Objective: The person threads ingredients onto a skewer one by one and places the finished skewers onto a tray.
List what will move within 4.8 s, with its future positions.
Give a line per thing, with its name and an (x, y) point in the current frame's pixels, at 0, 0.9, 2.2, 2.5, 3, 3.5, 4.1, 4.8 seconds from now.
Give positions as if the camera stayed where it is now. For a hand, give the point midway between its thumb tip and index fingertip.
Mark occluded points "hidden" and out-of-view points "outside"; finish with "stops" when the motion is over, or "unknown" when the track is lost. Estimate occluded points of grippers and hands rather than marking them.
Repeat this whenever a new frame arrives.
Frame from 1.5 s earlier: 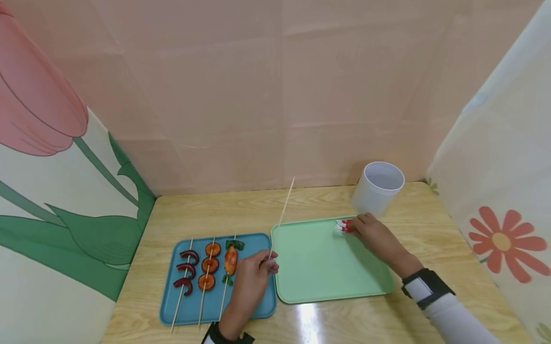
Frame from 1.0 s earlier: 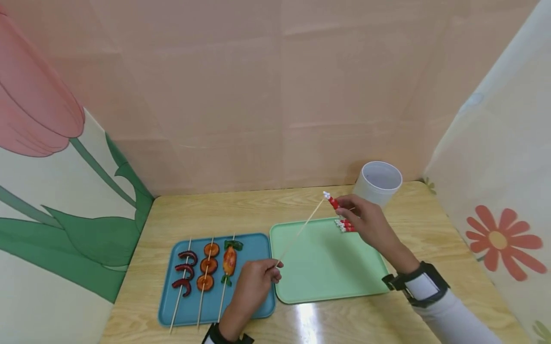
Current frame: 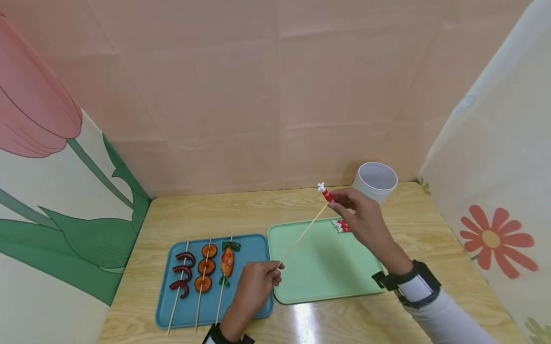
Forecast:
wooden skewer: (300, 238) (300, 242) (276, 232) (279, 230) (280, 229) (294, 236) (298, 241) (296, 240)
red and white wrapped candy: (329, 198) (322, 204) (268, 248) (270, 247) (271, 247) (281, 253) stops
red and white wrapped candy: (344, 229) (344, 229) (344, 229) (343, 229) (343, 223) (331, 206) (328, 205) (322, 204)
left hand: (296, 268) (302, 269) (282, 268) (283, 267) (284, 267) (292, 272) stops
right hand: (344, 201) (336, 211) (363, 229) (362, 229) (358, 223) (344, 206) (342, 202) (336, 207)

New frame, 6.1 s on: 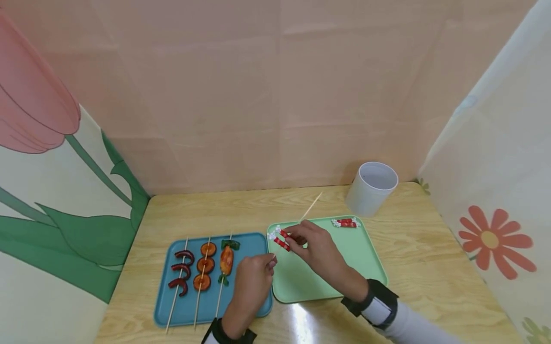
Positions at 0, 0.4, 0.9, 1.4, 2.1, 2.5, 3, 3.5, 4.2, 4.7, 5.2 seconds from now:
red and white wrapped candy: (281, 243) (272, 247) (272, 249) (273, 249) (280, 255) (280, 255) (280, 254) (279, 256) (278, 254) (278, 254) (281, 250)
red and white wrapped candy: (286, 235) (278, 241) (278, 243) (278, 242) (287, 249) (286, 250) (286, 249) (285, 250) (285, 249) (285, 250) (287, 244)
red and white wrapped candy: (347, 226) (347, 226) (347, 226) (340, 224) (331, 211) (325, 209) (322, 208) (314, 211) (296, 227) (296, 228) (291, 235)
right hand: (298, 240) (330, 229) (359, 225) (359, 224) (346, 207) (340, 205) (335, 208) (331, 211) (313, 229) (312, 233) (306, 237)

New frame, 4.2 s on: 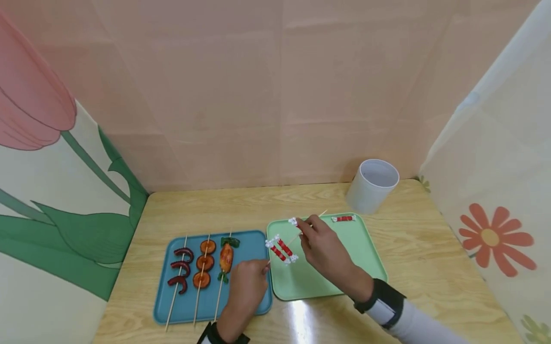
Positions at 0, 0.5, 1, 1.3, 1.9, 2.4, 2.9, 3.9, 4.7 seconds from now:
wooden skewer: (294, 240) (294, 240) (295, 237) (276, 237) (276, 240) (293, 240) (292, 241) (290, 243) (285, 242)
red and white wrapped candy: (278, 252) (279, 253) (281, 248) (264, 251) (265, 255) (275, 256) stops
red and white wrapped candy: (285, 247) (286, 248) (287, 242) (270, 244) (271, 249) (281, 250) stops
red and white wrapped candy: (300, 227) (300, 228) (294, 235) (276, 238) (277, 243) (289, 246) (288, 246) (291, 245) (285, 242)
red and white wrapped candy: (343, 219) (343, 219) (343, 219) (343, 219) (342, 218) (327, 212) (321, 210) (319, 214) (292, 237)
left hand: (283, 267) (284, 268) (285, 264) (272, 267) (272, 272) (280, 271) stops
right hand: (314, 228) (312, 231) (307, 235) (349, 218) (358, 218) (340, 215) (333, 213) (331, 217) (309, 238)

